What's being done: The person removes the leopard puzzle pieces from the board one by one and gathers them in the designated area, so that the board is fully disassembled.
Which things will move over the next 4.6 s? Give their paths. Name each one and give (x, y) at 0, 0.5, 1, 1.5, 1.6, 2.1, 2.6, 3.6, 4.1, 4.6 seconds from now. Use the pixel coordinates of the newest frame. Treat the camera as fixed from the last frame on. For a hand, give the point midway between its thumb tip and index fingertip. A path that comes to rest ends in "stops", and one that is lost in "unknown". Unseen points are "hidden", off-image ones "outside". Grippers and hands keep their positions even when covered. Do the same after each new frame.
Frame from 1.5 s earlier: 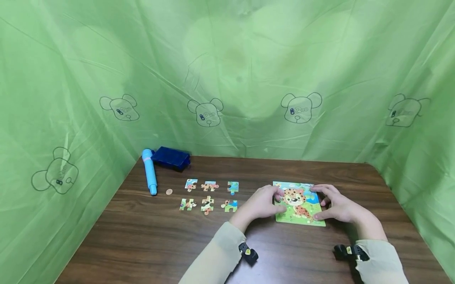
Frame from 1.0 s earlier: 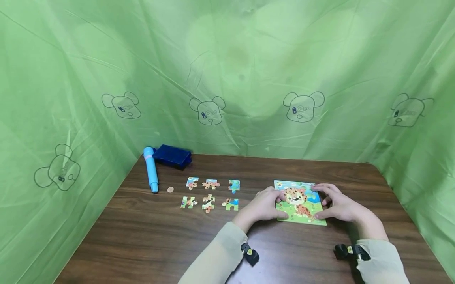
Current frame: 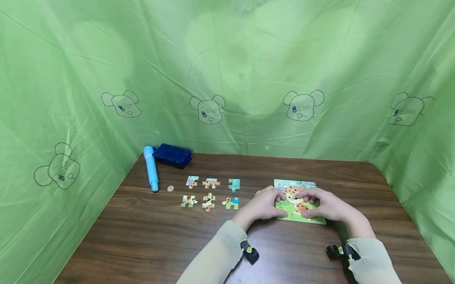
green corner puzzle piece: (288, 212) (288, 212) (287, 210) (289, 209) (287, 206) (273, 194) (234, 199) (181, 218) (183, 223) (183, 223)
left hand: (287, 210) (287, 210) (287, 208) (287, 203) (286, 200) (272, 188) (235, 192) (178, 214) (181, 219) (181, 219)

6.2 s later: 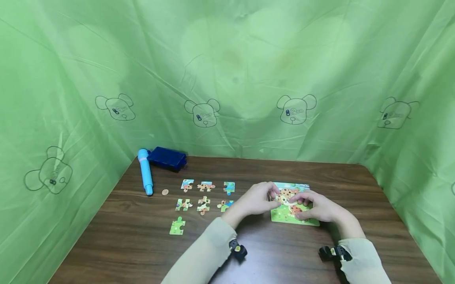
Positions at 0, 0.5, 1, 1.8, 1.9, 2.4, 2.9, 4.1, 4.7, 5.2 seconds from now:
orange and green edge puzzle piece: (294, 214) (294, 214) (294, 214) (294, 214) (294, 214) (294, 214) (295, 214) (294, 214) (247, 209) (205, 219)
left hand: (279, 200) (290, 209) (291, 214) (292, 215) (292, 215) (292, 215) (292, 215) (289, 213) (242, 206) (199, 214)
right hand: (293, 211) (294, 211) (301, 209) (307, 210) stops

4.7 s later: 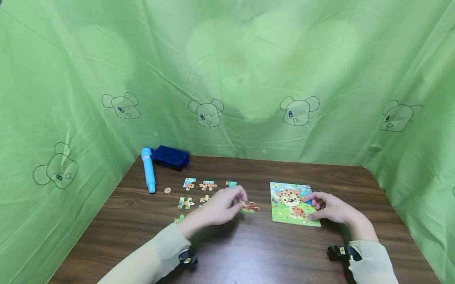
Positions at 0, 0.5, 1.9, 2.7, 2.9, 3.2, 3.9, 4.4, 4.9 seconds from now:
orange and green edge puzzle piece: (249, 207) (207, 217) (203, 224) stops
left hand: (244, 205) (201, 213) (196, 220) (236, 205) (261, 209) (286, 214) (307, 211) (310, 213) (311, 213)
right hand: (308, 211) (307, 211) (308, 210) (308, 210) (308, 210) (308, 210) (313, 205) stops

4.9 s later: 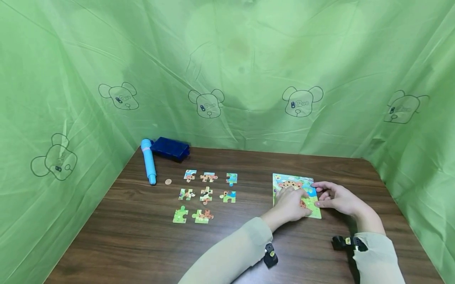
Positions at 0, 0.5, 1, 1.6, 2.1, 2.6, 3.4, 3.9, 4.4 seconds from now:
green corner puzzle piece with orange marks: (311, 207) (312, 206) (312, 206) (295, 203) (252, 197) (230, 201) (228, 214) (227, 216) (227, 218)
left hand: (311, 206) (312, 205) (311, 202) (295, 198) (252, 192) (228, 196) (226, 208) (226, 210) (225, 213)

